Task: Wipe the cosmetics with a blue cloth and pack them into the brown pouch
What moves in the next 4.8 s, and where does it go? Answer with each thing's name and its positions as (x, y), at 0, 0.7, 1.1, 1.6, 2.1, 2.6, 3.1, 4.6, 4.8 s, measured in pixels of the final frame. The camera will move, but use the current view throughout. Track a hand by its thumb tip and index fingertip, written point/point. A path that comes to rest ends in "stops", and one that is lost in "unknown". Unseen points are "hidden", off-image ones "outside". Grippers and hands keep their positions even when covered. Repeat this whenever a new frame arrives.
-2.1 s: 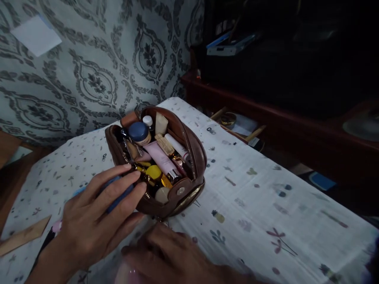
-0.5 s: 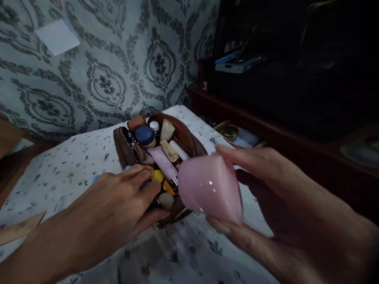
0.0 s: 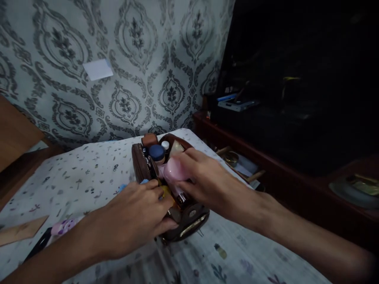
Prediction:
round pink jar: (175, 170) (164, 161) (163, 163) (162, 165) (168, 172) (169, 182) (159, 183) (160, 188) (162, 187)
blue cloth: (123, 188) (123, 190) (122, 190) (121, 192) (128, 199) (136, 207) (144, 215) (133, 217) (135, 215)
left hand: (172, 222)/(168, 208) (172, 220)/(168, 206) (172, 217)/(164, 209) (173, 217)/(168, 204) (169, 216)/(157, 203) (167, 221)/(161, 192) (166, 221)/(157, 197) (151, 226)/(162, 217) (152, 224)/(163, 214)
right hand: (179, 177)/(174, 168) (163, 168)/(165, 162) (163, 166)/(168, 163) (165, 170)/(164, 160) (168, 179)/(169, 171) (171, 191)/(172, 185) (166, 190)/(161, 183) (162, 191)/(167, 192) (165, 190)/(167, 188)

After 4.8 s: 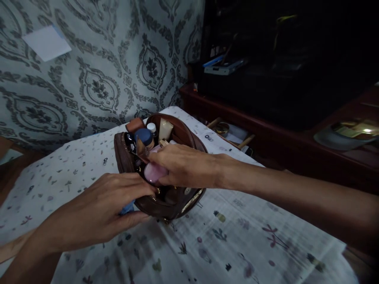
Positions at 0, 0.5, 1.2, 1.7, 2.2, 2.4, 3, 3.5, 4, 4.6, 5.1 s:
blue cloth: (127, 208) (118, 185) (125, 186) (126, 186) (127, 187) (125, 189) (132, 192) (130, 205) (133, 239) (73, 227) (65, 248)
left hand: (148, 213)/(159, 199) (131, 172)/(133, 161) (132, 169)/(135, 163) (132, 169)/(136, 162) (131, 170)/(137, 163) (131, 170)/(134, 158) (134, 167)/(125, 148) (133, 177)/(125, 157) (135, 243)/(142, 231) (73, 228)/(76, 213) (73, 238)/(70, 238)
right hand: (158, 175)/(159, 172) (178, 175)/(157, 159) (177, 177)/(160, 161) (178, 172)/(166, 164) (178, 178)/(164, 167) (178, 173)/(156, 153) (200, 153)/(188, 147) (201, 171)/(192, 159) (176, 241)/(158, 247) (95, 268)/(90, 268) (97, 277)/(101, 256)

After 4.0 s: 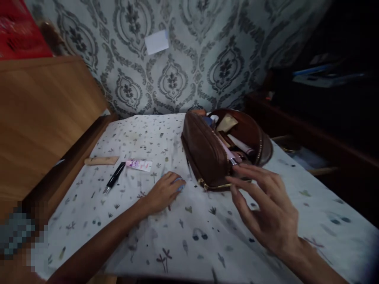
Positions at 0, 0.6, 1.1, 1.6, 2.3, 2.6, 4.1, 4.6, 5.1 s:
blue cloth: (179, 187) (140, 164) (138, 171) (157, 179) (151, 179) (151, 180) (165, 177) (161, 175) (160, 174)
white and pink printed tube: (139, 165) (139, 165) (144, 166) (165, 172) (162, 184) (159, 182) (173, 181) (166, 183) (168, 179)
left hand: (181, 189)/(186, 186) (141, 164)/(142, 157) (144, 168)/(139, 168) (165, 168)/(158, 159) (157, 166)/(153, 173) (149, 164)/(152, 172) (157, 175)/(164, 168) (156, 176)/(161, 171) unknown
right hand: (234, 185)/(224, 179) (158, 186)/(154, 186) (156, 192)/(157, 185) (164, 185)/(161, 178) (158, 188)/(158, 183) (160, 182)/(161, 194) (167, 185)/(170, 178) (166, 189)/(166, 178) (170, 186)/(168, 174)

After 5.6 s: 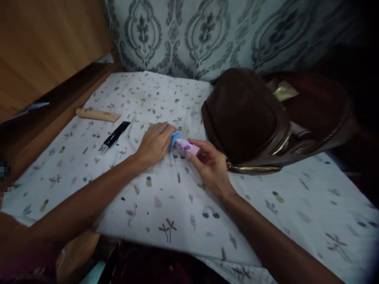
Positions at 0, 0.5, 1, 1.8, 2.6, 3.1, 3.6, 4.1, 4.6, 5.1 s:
blue cloth: (174, 140) (186, 147) (170, 134) (170, 135) (179, 140) (166, 144) (164, 143) (164, 144) (192, 164) (275, 181)
white and pink printed tube: (187, 146) (198, 146) (189, 139) (186, 148) (196, 140) (186, 133) (185, 135) (183, 137) (232, 135) outside
left hand: (170, 135)/(175, 135) (179, 140)/(186, 137) (167, 130)/(173, 126) (173, 131)/(177, 127) (183, 140)/(187, 128) (172, 124)/(165, 129) (172, 122)/(165, 129) (173, 120)/(164, 124) (198, 144)/(199, 134) (256, 178)/(366, 175)
right hand: (185, 153)/(186, 142) (192, 146)/(189, 141) (199, 140)/(192, 142) (192, 147)/(187, 158) (202, 144)/(190, 152) (207, 137)/(202, 144) (199, 144)/(196, 145) (195, 141)/(194, 152) (295, 133)/(250, 130) unknown

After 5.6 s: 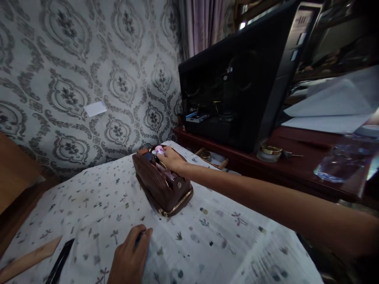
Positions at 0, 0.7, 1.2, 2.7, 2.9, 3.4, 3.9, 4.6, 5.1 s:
blue cloth: (139, 238) (147, 254) (146, 242) (74, 226) (101, 218) (110, 239) (104, 233) (96, 227) (110, 222)
white and pink printed tube: (160, 151) (156, 160) (155, 158) (160, 164) stops
beige cosmetic tube: (31, 260) (31, 260) (31, 260) (85, 200) (107, 202) (127, 230) (124, 227) (118, 226) (117, 230)
left hand: (143, 240)/(151, 230) (145, 244)/(153, 236) (149, 246)/(152, 237) (83, 214)/(89, 202) (105, 206)/(112, 191) (109, 229)/(113, 225) (114, 219)/(118, 220) (95, 219)/(97, 216) (109, 226)/(113, 218)
right hand: (158, 154)/(161, 152) (161, 166)/(158, 161) (158, 162)/(159, 161) (133, 236)/(126, 236) (130, 231)/(130, 210) (136, 234)/(134, 224) (138, 232)/(138, 224) (135, 227)/(134, 216) (133, 231)/(135, 219)

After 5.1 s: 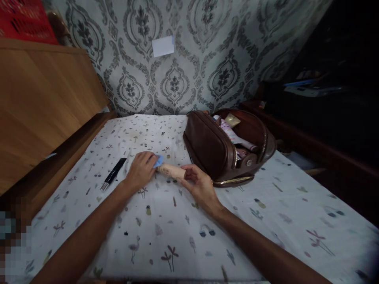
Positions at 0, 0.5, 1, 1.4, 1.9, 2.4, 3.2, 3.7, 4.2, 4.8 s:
blue cloth: (158, 162) (146, 155) (169, 171) (158, 166) (173, 173) (139, 169) (158, 177) (155, 176) (154, 177) (153, 179)
beige cosmetic tube: (169, 170) (163, 171) (174, 177) (167, 177) (160, 175) (161, 179) (171, 182) (169, 179) (167, 179) (166, 181)
left hand: (157, 164)/(159, 160) (144, 157)/(146, 156) (171, 176)/(172, 170) (160, 167)/(156, 169) (176, 178)/(175, 171) (148, 177)/(143, 174) (161, 181)/(162, 171) (154, 177)/(156, 172) (154, 178)/(156, 172) (156, 180)/(156, 172)
right hand: (178, 179)/(180, 170) (177, 175)/(180, 173) (177, 182)/(178, 175) (176, 180)/(177, 174) (176, 183)/(176, 176) (176, 185)/(173, 174) (178, 171)/(185, 188) (177, 183)/(174, 174) (177, 182)/(175, 169) (181, 174)/(177, 168)

